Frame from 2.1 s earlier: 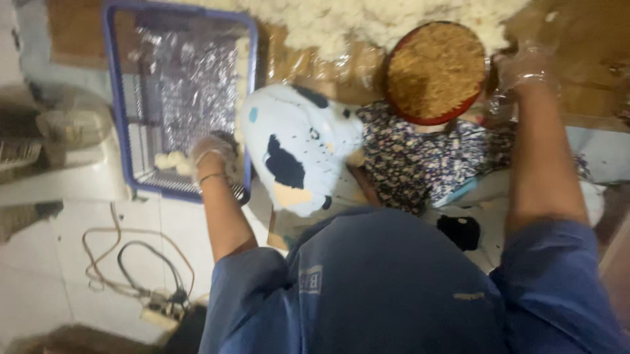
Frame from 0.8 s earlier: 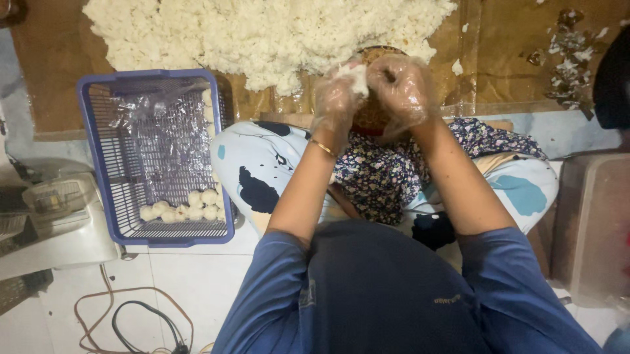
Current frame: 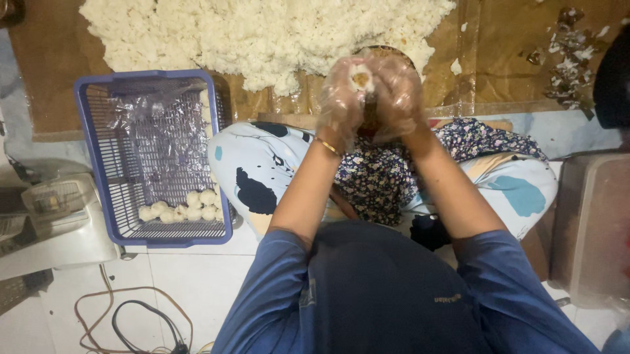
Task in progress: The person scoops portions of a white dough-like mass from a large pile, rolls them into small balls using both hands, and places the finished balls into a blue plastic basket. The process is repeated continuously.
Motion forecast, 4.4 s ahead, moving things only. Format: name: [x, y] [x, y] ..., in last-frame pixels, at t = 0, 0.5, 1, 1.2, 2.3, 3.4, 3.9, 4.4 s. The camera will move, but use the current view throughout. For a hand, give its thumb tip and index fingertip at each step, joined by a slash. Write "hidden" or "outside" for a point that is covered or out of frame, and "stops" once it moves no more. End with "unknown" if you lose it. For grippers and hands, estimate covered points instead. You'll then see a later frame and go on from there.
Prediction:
white filled rice ball: [361, 79] [368, 83] [359, 80] [364, 82] hidden [179, 198] stops
left hand: [358, 70]/[360, 59] [361, 50]/[371, 66] [344, 48]/[366, 55] [362, 48]/[368, 60] [197, 178]/[185, 182] [350, 39]/[380, 43] [351, 59]/[348, 53] [347, 61]/[360, 49]
right hand: [376, 71]/[362, 66] [350, 76]/[354, 66] [360, 70]/[355, 61] [363, 79]/[358, 67] [435, 64]/[443, 62] [354, 71]/[359, 45] [371, 83]/[376, 82] [367, 73]/[364, 73]

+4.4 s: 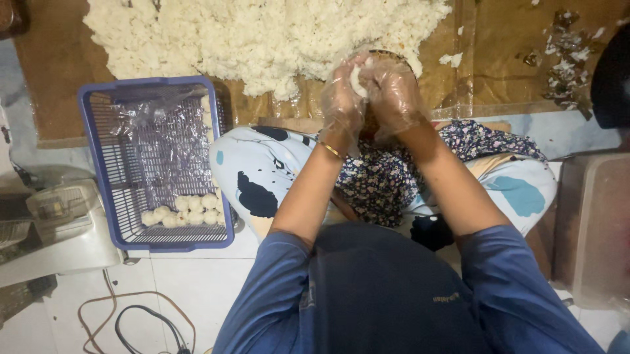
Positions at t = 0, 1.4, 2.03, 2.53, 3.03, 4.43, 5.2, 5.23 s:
white filled rice ball: [359, 80] [373, 72] [356, 71] [368, 72] [152, 187] [168, 206] stops
left hand: [345, 65]/[358, 54] [348, 59]/[370, 76] [366, 54]/[370, 55] [368, 47]/[367, 36] [161, 161]/[159, 162] [329, 63]/[319, 57] [334, 65]/[349, 64] [331, 64]/[349, 63]
right hand: [365, 77]/[362, 77] [374, 53]/[361, 61] [361, 70]/[359, 72] [365, 70]/[366, 69] [456, 77]/[456, 62] [418, 56]/[417, 59] [351, 83]/[349, 70] [354, 83]/[352, 70]

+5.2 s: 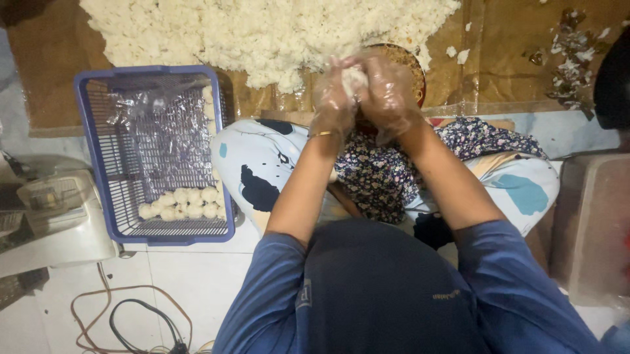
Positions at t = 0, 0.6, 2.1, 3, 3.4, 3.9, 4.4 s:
white filled rice ball: [354, 80] [364, 80] [389, 70] [365, 68] [254, 144] [155, 211] hidden
left hand: [336, 58]/[354, 57] [357, 80]/[370, 69] [364, 49]/[384, 53] [360, 50]/[363, 47] [318, 63]/[314, 50] [159, 182]/[158, 187] [159, 152]/[135, 166]
right hand: [360, 77]/[358, 63] [382, 79]/[376, 81] [412, 41]/[390, 50] [387, 71]/[383, 64] [407, 65]/[404, 65] [443, 73]/[448, 48] [423, 68]/[432, 51]

